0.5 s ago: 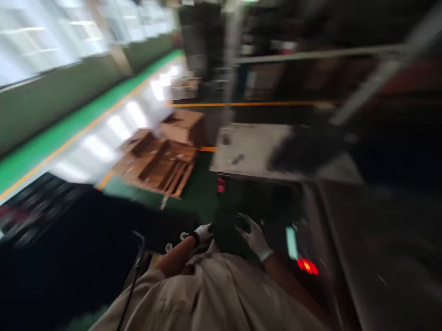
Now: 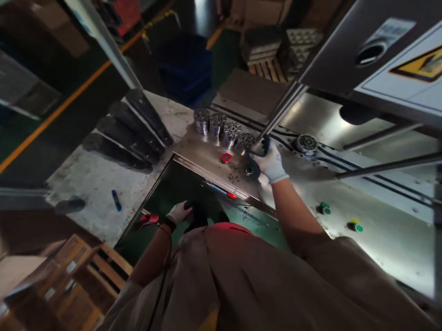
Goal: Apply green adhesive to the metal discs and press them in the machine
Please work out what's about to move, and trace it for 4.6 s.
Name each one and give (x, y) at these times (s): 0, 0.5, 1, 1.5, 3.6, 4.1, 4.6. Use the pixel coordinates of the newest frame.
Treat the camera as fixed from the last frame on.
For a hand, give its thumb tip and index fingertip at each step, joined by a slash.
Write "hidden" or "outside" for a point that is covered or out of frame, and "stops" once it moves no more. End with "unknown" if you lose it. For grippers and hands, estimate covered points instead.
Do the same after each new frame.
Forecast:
round slotted metal rotor core: (246, 143) (254, 157) (303, 144) (306, 137) hidden (309, 142) (309, 142)
short stack of metal rotor cores: hidden hidden hidden hidden (67, 208) (71, 201) (120, 185)
left hand: (194, 209)/(193, 205) (246, 168)/(242, 145) (255, 166)/(255, 152) (253, 175)/(256, 164) (95, 191)/(90, 192) (84, 193)/(68, 191) (126, 180)/(126, 180)
right hand: (246, 153)/(258, 138) (245, 163)/(268, 145) (294, 147)/(315, 137) (295, 138)/(323, 129) unknown

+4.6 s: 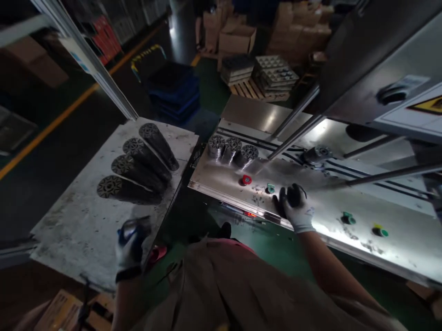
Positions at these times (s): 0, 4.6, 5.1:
short stack of metal rotor cores: (136, 228) hidden (221, 147)

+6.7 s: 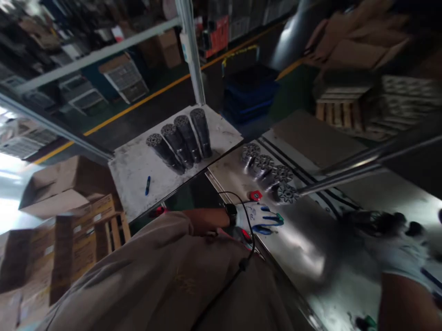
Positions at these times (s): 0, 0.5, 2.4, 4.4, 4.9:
round slotted metal rotor core: (369, 222) (380, 223) (404, 233) (161, 267) (146, 280)
left hand: (272, 233)/(280, 226) (263, 231)/(278, 222) (222, 194)/(216, 180) (171, 260)/(167, 265) unknown

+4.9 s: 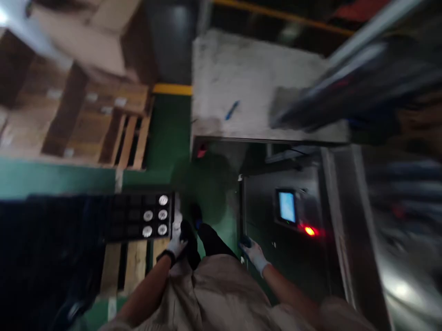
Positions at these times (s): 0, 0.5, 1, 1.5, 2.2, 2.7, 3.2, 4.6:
round slotted metal rotor core: (424, 207) (424, 207) (436, 228) (421, 261) outside outside outside outside
right hand: (238, 240)/(240, 238) (427, 223)/outside outside outside outside outside (416, 316)/(430, 330) (405, 242)/(413, 248)

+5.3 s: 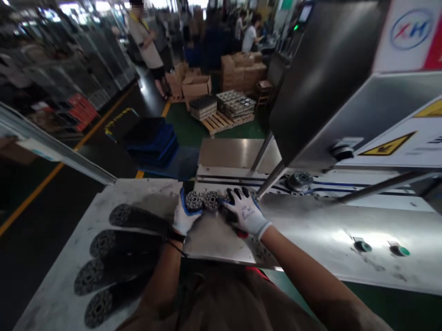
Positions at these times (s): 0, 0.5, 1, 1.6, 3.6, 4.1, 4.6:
round slotted metal rotor core: (300, 179) (300, 179) (304, 173) outside outside hidden hidden
short stack of metal rotor cores: (161, 234) (196, 198) stops
right hand: (228, 221)/(220, 202) (279, 218)/(291, 203) (289, 180)/(304, 169) outside outside outside unknown

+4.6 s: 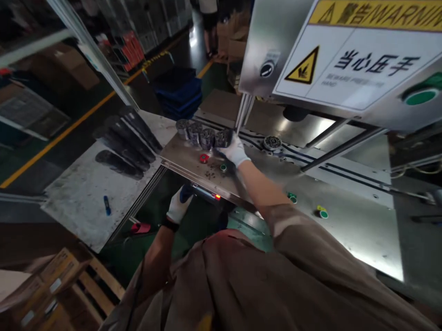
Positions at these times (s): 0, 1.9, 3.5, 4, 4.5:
round slotted metal rotor core: hidden (274, 141) (270, 141) (284, 135) (166, 242)
left hand: (193, 195)/(190, 185) (225, 176)/(227, 168) (176, 207)/(175, 205) (189, 212)/(190, 208) (170, 238)/(162, 218)

